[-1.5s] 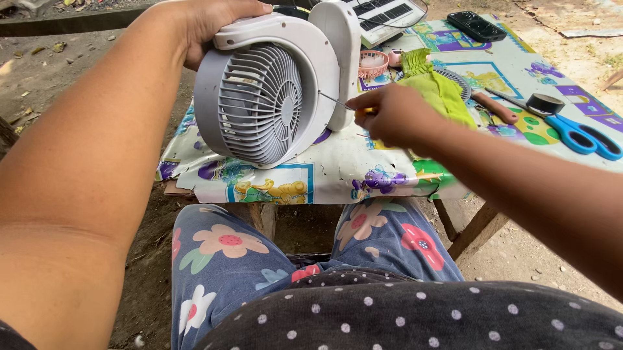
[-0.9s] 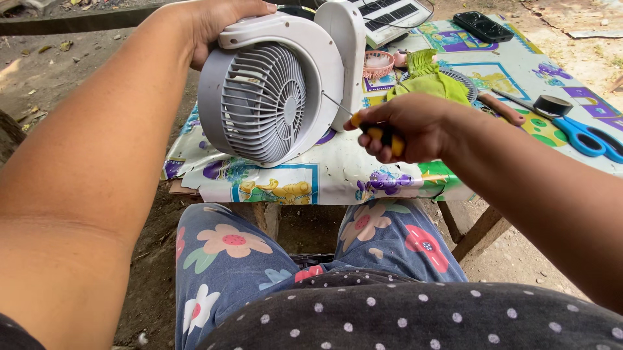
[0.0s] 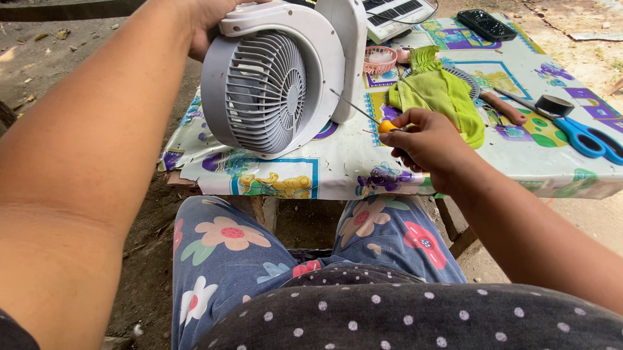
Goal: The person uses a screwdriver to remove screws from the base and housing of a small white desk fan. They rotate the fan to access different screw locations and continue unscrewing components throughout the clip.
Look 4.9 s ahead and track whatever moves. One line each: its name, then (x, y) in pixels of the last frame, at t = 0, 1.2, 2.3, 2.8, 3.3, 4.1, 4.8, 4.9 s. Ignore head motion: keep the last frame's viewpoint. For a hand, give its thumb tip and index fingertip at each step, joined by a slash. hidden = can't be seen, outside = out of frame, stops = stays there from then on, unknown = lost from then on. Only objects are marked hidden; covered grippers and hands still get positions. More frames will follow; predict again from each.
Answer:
white and grey desk fan: (284, 80) (249, 96) (264, 100) (270, 104) (270, 100) (265, 99) stops
yellow and black screwdriver: (385, 125) (375, 144) (387, 172) (388, 167) (374, 143) (367, 137) stops
left hand: outside/(260, 25) (164, 132)/(190, 127) (147, 108)/(185, 104) (151, 121)/(189, 112) (163, 130)/(201, 126) (165, 129)/(203, 124) stops
right hand: (382, 137)/(389, 130) (375, 147)/(376, 150) (378, 178)/(399, 176) (386, 173)/(404, 177) (375, 148)/(390, 160) (395, 140)/(388, 140) (363, 145)/(364, 142) (360, 147)/(357, 140)

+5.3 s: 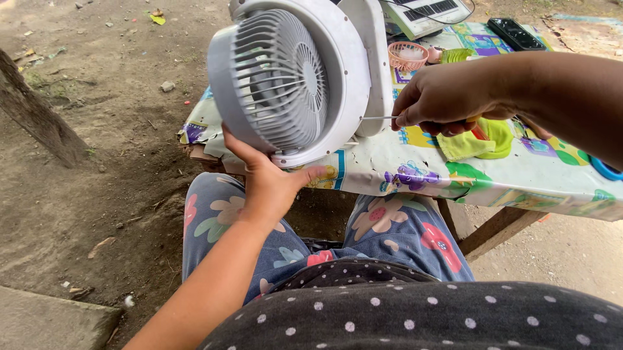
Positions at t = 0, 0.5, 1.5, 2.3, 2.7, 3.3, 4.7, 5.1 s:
white and grey desk fan: (300, 80) (304, 76) (339, 57) (331, 69) (343, 64) (345, 69) (347, 73) (339, 69)
yellow and black screwdriver: (397, 118) (399, 126) (433, 110) (375, 117) (419, 115) (419, 129) (425, 148) (409, 121)
left hand: (319, 163)/(231, 119) (313, 157)/(215, 106) (339, 108)/(311, 86) (313, 49)/(291, 50) (335, 45)/(302, 47) (335, 50)/(300, 49) (348, 66)/(304, 54) (339, 58)/(299, 53)
right hand: (393, 127)/(399, 134) (395, 135)/(399, 143) (412, 106)/(404, 133) (401, 128)/(397, 126) (426, 98)/(416, 110) (421, 140)/(413, 132) (437, 134)/(416, 175) (421, 129)/(425, 106)

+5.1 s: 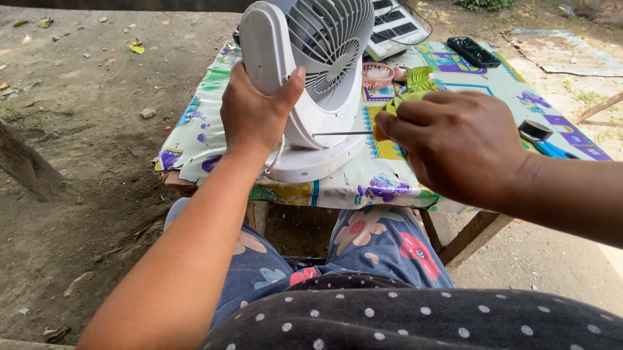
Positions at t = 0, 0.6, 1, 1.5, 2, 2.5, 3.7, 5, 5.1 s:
white and grey desk fan: (310, 86) (306, 77) (311, 77) (314, 75) (305, 73) (298, 78) (308, 100) stops
yellow and black screwdriver: (377, 133) (379, 117) (361, 139) (376, 131) (371, 125) (362, 129) (346, 193) stops
left hand: (307, 76)/(272, 71) (298, 63)/(265, 61) (305, 72)/(268, 56) (309, 64)/(274, 53) (297, 63)/(263, 57) (291, 76)/(255, 67) (289, 125)/(258, 88) (290, 125)/(260, 96) (292, 125)/(261, 97)
right hand: (387, 140)/(390, 118) (380, 114)/(380, 140) (376, 144)/(366, 132) (374, 122)/(372, 150) (379, 99)/(373, 127) (361, 128)/(370, 130) (338, 207)/(346, 193) (358, 184)/(342, 198) (359, 188)/(336, 208)

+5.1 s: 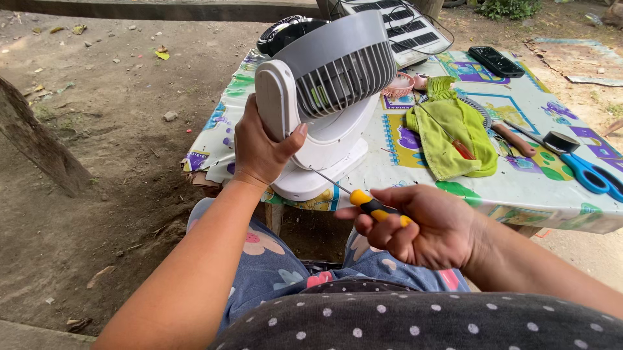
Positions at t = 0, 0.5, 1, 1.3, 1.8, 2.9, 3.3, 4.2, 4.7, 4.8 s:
white and grey desk fan: (321, 103) (320, 106) (309, 77) (323, 72) (334, 67) (351, 87) (357, 90) (350, 97) (348, 107) (345, 106)
yellow and black screwdriver: (360, 198) (359, 200) (378, 121) (411, 93) (419, 91) (404, 155) (404, 172) (396, 191) (387, 206) (386, 205)
left hand: (307, 128)/(276, 102) (313, 130)/(274, 106) (283, 55)/(264, 65) (307, 94)/(290, 62) (292, 91)/(282, 50) (345, 99)/(303, 76) (354, 110)/(306, 79) (340, 133)/(299, 96) (335, 146)/(295, 108) (332, 149)/(293, 111)
right hand: (372, 189)/(349, 209) (359, 210)/(362, 203) (384, 137)/(392, 113) (416, 93)/(426, 87) (427, 92)/(438, 89) (422, 145)/(414, 153) (414, 173)/(409, 173) (409, 189)/(386, 198) (383, 207)/(392, 197) (388, 203)/(383, 211)

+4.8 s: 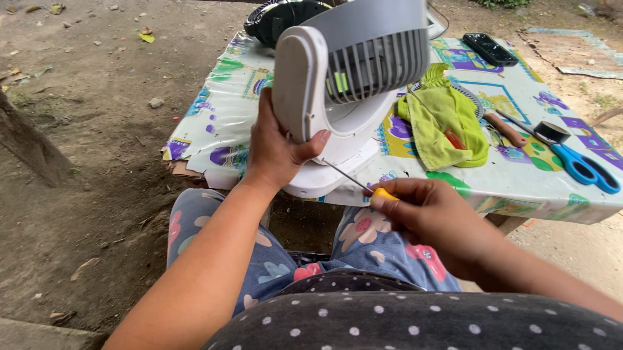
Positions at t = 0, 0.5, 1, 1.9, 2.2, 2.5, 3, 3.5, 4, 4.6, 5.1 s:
white and grey desk fan: (343, 93) (317, 88) (292, 81) (297, 84) (296, 82) (294, 81) (299, 84) (323, 90) (327, 92) (324, 86) (325, 83)
yellow and black screwdriver: (382, 197) (375, 193) (383, 167) (357, 159) (354, 152) (345, 151) (350, 147) (359, 180) (360, 192) (360, 187) (372, 191)
left hand: (328, 138)/(288, 96) (293, 116)/(265, 90) (239, 80)/(260, 81) (252, 92)/(254, 84) (254, 93)/(252, 83) (255, 95)/(251, 81) (265, 98)/(252, 80) (299, 125)/(273, 88) (302, 132)/(274, 96) stops
right hand: (384, 196)/(378, 204) (387, 193)/(366, 203) (391, 186)/(379, 158) (365, 178)/(357, 153) (363, 168)/(355, 146) (354, 168)/(344, 141) (354, 160)/(352, 144) (359, 190)/(361, 171) (370, 187)/(364, 192) (360, 188)/(358, 186) (373, 177)/(351, 191)

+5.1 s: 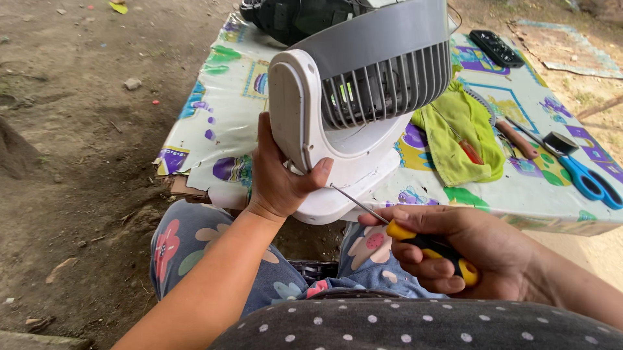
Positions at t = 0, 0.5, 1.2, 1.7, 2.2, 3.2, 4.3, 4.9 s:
white and grey desk fan: (350, 109) (346, 103) (348, 110) (343, 113) (303, 96) (306, 98) (341, 117) (336, 116)
yellow and black screwdriver: (399, 229) (398, 220) (403, 219) (393, 219) (440, 207) (384, 196) (384, 220) (394, 224)
left hand: (329, 161)/(290, 117) (338, 155)/(292, 113) (333, 152)/(292, 112) (332, 148)/(288, 113) (261, 103)/(258, 93) (265, 115)/(256, 97) (321, 151)/(286, 107) (321, 152)/(285, 111)
right hand: (400, 215)/(374, 226) (381, 231)/(373, 211) (405, 222)/(382, 209) (394, 220)/(376, 210) (439, 225)/(423, 192) (384, 219)/(378, 196) (388, 219)/(370, 220) (400, 215)/(382, 220)

